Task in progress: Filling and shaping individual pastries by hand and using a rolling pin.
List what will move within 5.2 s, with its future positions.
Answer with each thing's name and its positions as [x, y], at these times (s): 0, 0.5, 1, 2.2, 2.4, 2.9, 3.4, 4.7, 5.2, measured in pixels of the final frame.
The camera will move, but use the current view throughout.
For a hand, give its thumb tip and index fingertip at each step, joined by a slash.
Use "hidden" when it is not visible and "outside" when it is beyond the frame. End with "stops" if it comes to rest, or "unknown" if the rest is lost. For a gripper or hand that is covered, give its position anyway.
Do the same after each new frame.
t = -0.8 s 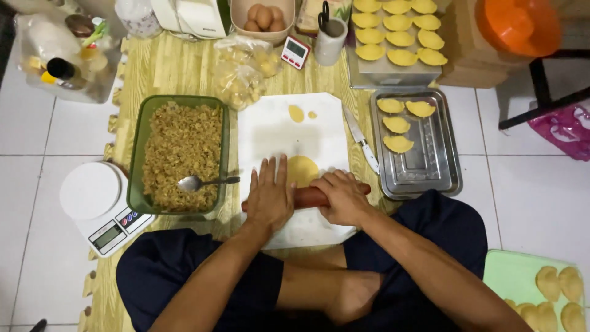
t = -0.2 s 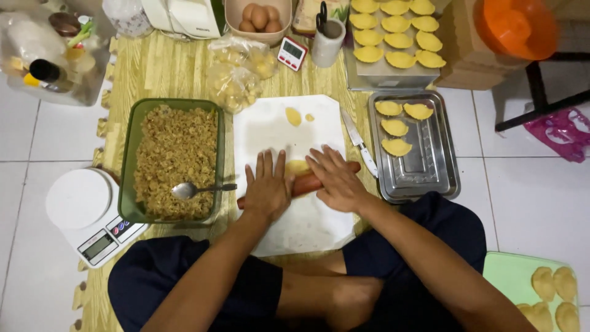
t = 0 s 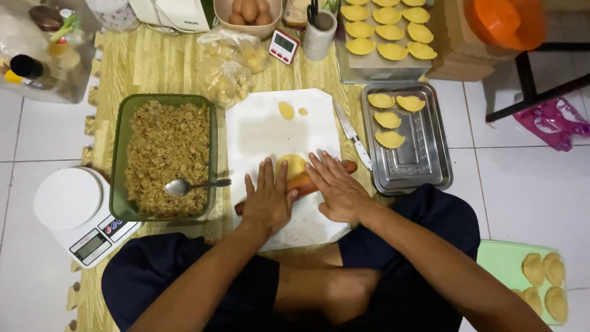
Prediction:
wooden rolling pin: [297, 187] [304, 207] [302, 175] [296, 203] [304, 210] [309, 220] [309, 220] [296, 180] [295, 175]
left hand: [294, 189]/[283, 163] [282, 215]/[269, 189] [288, 178]/[279, 157] [269, 210]/[262, 199] [215, 190]/[216, 192] [279, 202]/[282, 181] [283, 201]/[291, 174] [287, 170]/[277, 157] [285, 158]/[279, 139]
right hand: [325, 206]/[308, 166] [333, 207]/[315, 187] [320, 192]/[316, 165] [322, 219]/[310, 191] [326, 224]/[311, 200] [320, 190]/[318, 189] [318, 175]/[317, 170] [299, 180]/[299, 157] [300, 158]/[299, 140]

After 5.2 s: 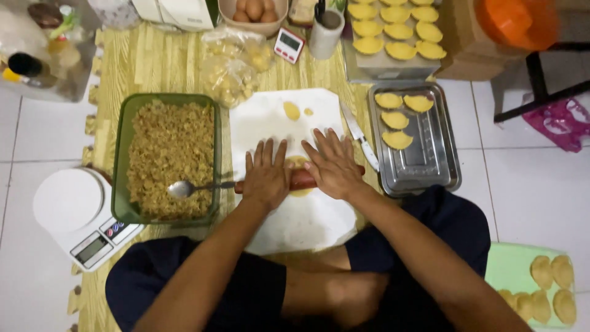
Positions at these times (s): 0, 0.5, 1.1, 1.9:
wooden rolling pin: [301, 179] [305, 207] [308, 211] [308, 211]
green container of filling: [168, 158] [168, 158] [171, 160] [190, 163]
left hand: [291, 163]/[283, 142] [282, 203]/[274, 190] [218, 199]/[216, 200] [250, 190]/[242, 199]
right hand: [306, 163]/[304, 144] [314, 216]/[313, 190] [314, 169]/[312, 166] [316, 168]/[315, 169]

